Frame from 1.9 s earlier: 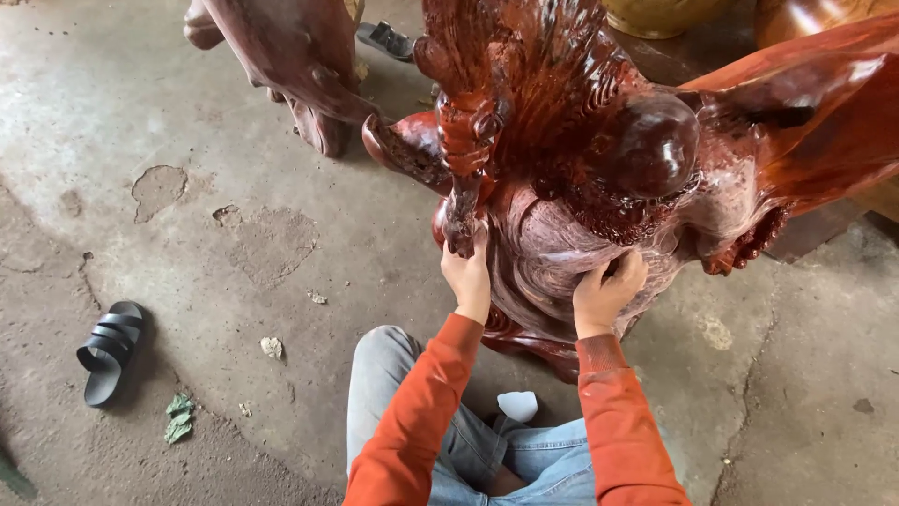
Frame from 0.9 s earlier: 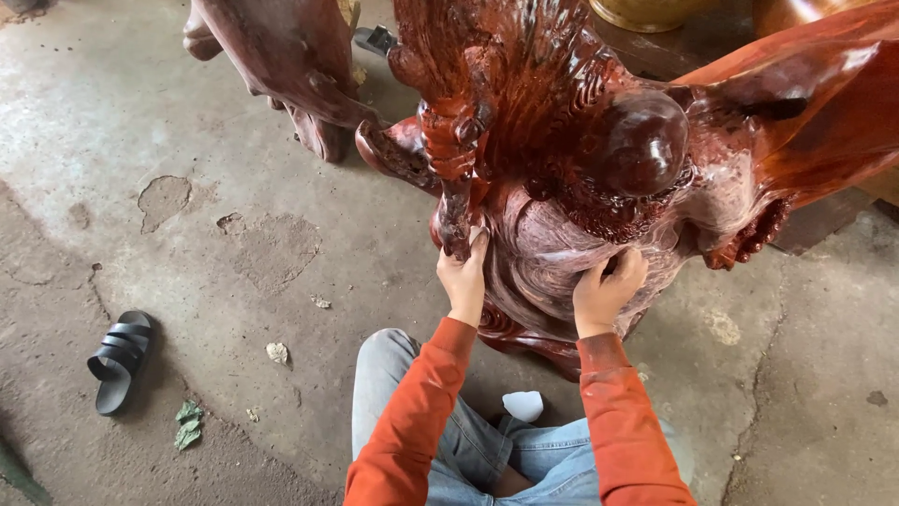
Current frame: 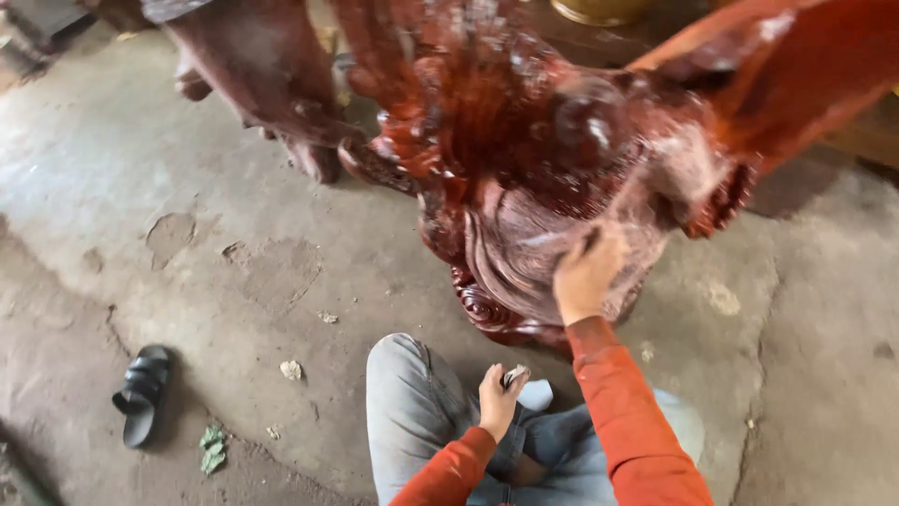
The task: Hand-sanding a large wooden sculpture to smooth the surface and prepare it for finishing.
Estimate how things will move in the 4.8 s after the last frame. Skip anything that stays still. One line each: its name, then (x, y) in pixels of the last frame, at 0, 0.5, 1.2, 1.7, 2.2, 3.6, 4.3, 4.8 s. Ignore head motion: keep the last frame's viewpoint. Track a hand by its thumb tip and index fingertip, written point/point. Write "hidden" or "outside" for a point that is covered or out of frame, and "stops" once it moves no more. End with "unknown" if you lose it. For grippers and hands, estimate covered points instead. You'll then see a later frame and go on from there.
small folded gray-blue sandpaper: (515, 375) (524, 384) (590, 289) (594, 283) (578, 288) (597, 310) (600, 293) (620, 318)
left hand: (525, 375)/(508, 381) (523, 390)/(524, 382) (427, 346)/(428, 334) (427, 349)/(427, 341) stops
right hand: (579, 243)/(594, 223) (523, 404)/(528, 389) (598, 281)/(606, 283) (606, 275)/(605, 278) (586, 280)/(572, 290) (609, 300)/(609, 309) (611, 284)/(611, 291) (565, 311)/(580, 314)

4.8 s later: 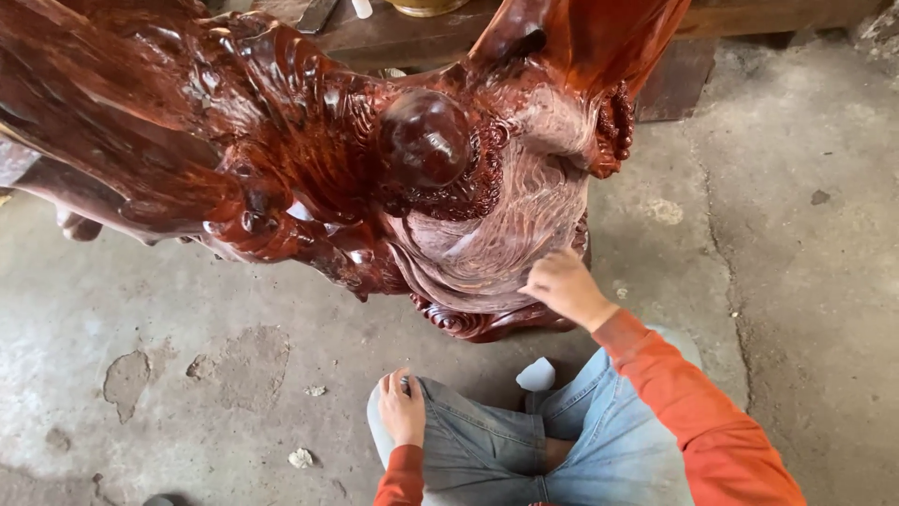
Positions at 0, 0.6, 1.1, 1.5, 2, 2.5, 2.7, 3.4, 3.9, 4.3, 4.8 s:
small folded gray-blue sandpaper: (574, 277) (606, 292) (607, 330) (602, 332) (601, 326) (607, 326) (607, 327) (611, 327) (604, 326) stops
left hand: (412, 381)/(407, 371) (426, 383)/(412, 361) (522, 208)/(530, 168) (526, 282)/(530, 239) (533, 281)/(533, 239) (550, 273)/(547, 232) (524, 283)/(543, 248) (569, 252)/(548, 205) (515, 284)/(532, 251) (465, 296)/(477, 278) (550, 298)/(547, 266)
right hand: (522, 291)/(537, 288) (600, 282)/(611, 288) (594, 320)/(608, 325) (596, 317)/(609, 325) (597, 313)/(606, 318) (604, 313)/(608, 316) (605, 315)/(610, 315) (613, 318)/(612, 318) (607, 315)/(607, 315) (598, 312)/(602, 314) (593, 313)/(600, 314)

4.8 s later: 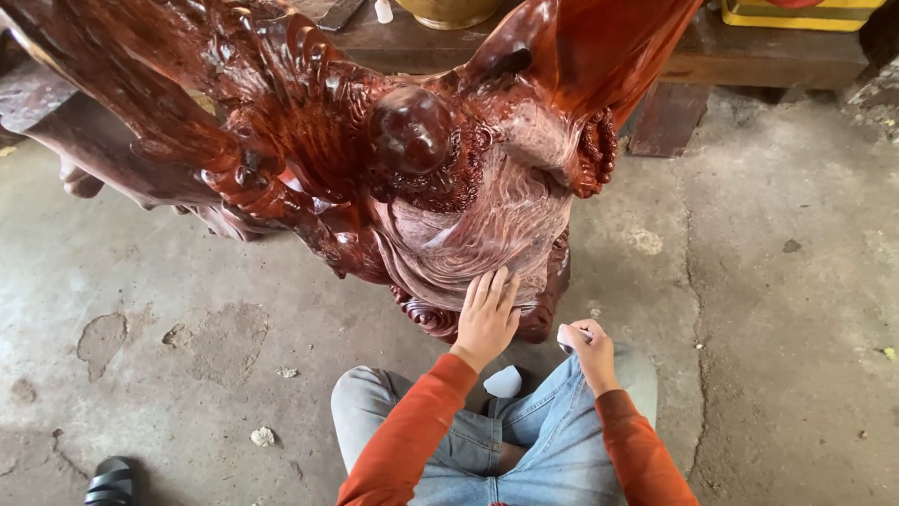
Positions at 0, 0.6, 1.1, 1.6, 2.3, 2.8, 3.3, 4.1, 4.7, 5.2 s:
small folded gray-blue sandpaper: (565, 339) (487, 286) (491, 284) (492, 283) (493, 273) (500, 271) (507, 270) (512, 268) (482, 289) (476, 284)
left hand: (519, 305)/(518, 273) (390, 373)/(378, 349) (391, 365)/(379, 347) stops
right hand: (562, 327)/(569, 329) (483, 275)/(488, 279) (484, 273)/(491, 270) (482, 273)/(490, 270) (492, 260)/(495, 265) (488, 262)/(492, 268) (496, 262)/(502, 263) (500, 257)/(506, 253) (466, 282)/(480, 280) (472, 275)/(477, 275)

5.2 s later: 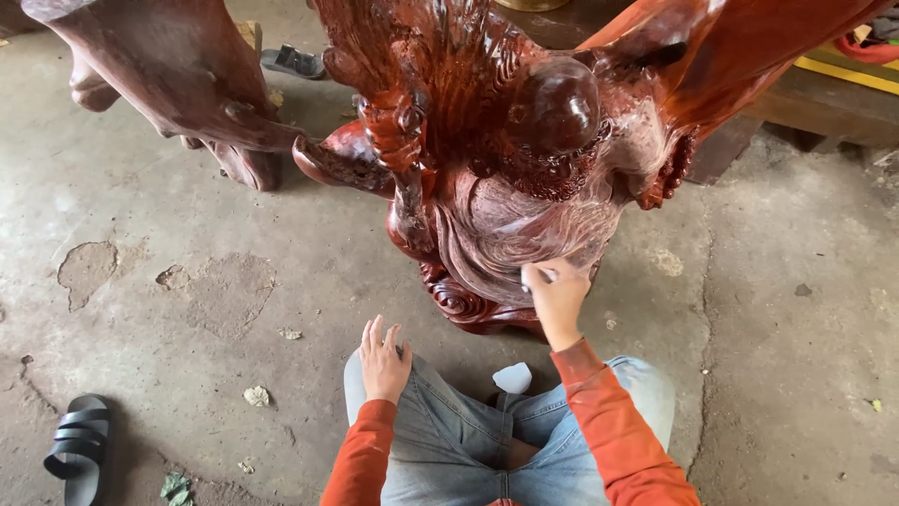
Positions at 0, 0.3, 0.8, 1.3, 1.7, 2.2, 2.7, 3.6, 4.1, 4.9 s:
small folded gray-blue sandpaper: (527, 280) (536, 276) (548, 270) (521, 279) (520, 281) (570, 267) (542, 278) (549, 265) (557, 245) (565, 230)
right hand: (525, 271)/(530, 271) (529, 266)/(536, 265) (545, 255)/(552, 257) (522, 267)/(528, 269) (515, 269)/(524, 272) (566, 254)/(573, 252) (544, 268)/(545, 269) (550, 256)/(556, 253) (562, 235)/(574, 246) (567, 219)/(573, 225)

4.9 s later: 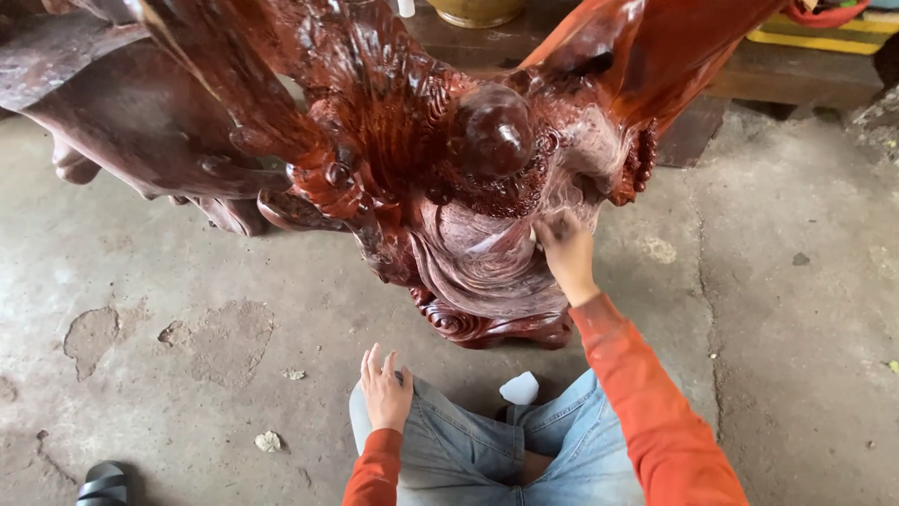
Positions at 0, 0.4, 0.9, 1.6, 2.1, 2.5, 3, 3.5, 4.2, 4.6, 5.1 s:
right hand: (538, 223)/(545, 228) (538, 214)/(542, 215) (549, 218)/(551, 210) (535, 221)/(540, 224) (547, 215)/(550, 218) (547, 214)/(549, 214) (554, 213)/(552, 211) (552, 213)/(550, 213) (549, 215)/(554, 222) (549, 215)/(552, 220) (557, 196)/(568, 192)

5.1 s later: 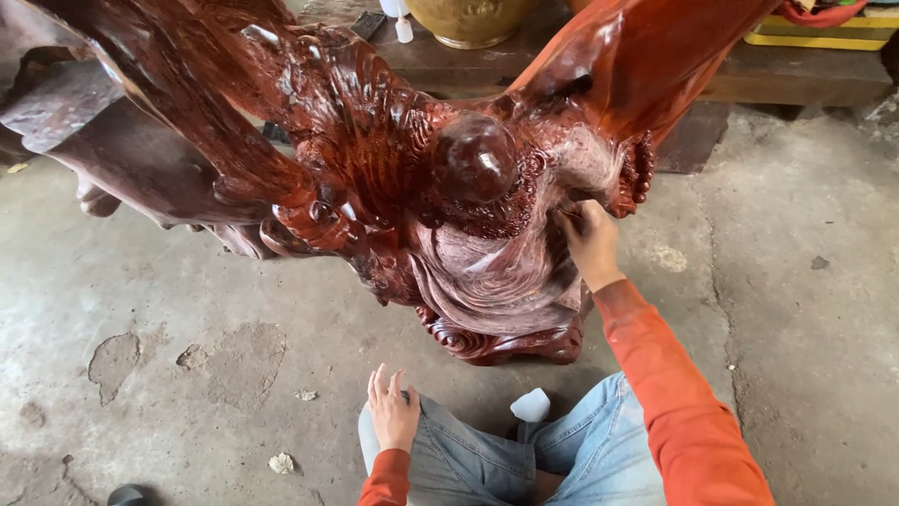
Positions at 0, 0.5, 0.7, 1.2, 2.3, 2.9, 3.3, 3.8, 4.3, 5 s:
right hand: (558, 215)/(569, 211) (555, 220)/(561, 221) (557, 229)/(555, 225) (556, 225)/(562, 232) (556, 225)/(566, 232) (552, 226)/(557, 230) (560, 223)/(570, 219) (555, 221)/(563, 220) (546, 245)/(555, 252) (555, 240)/(556, 241)

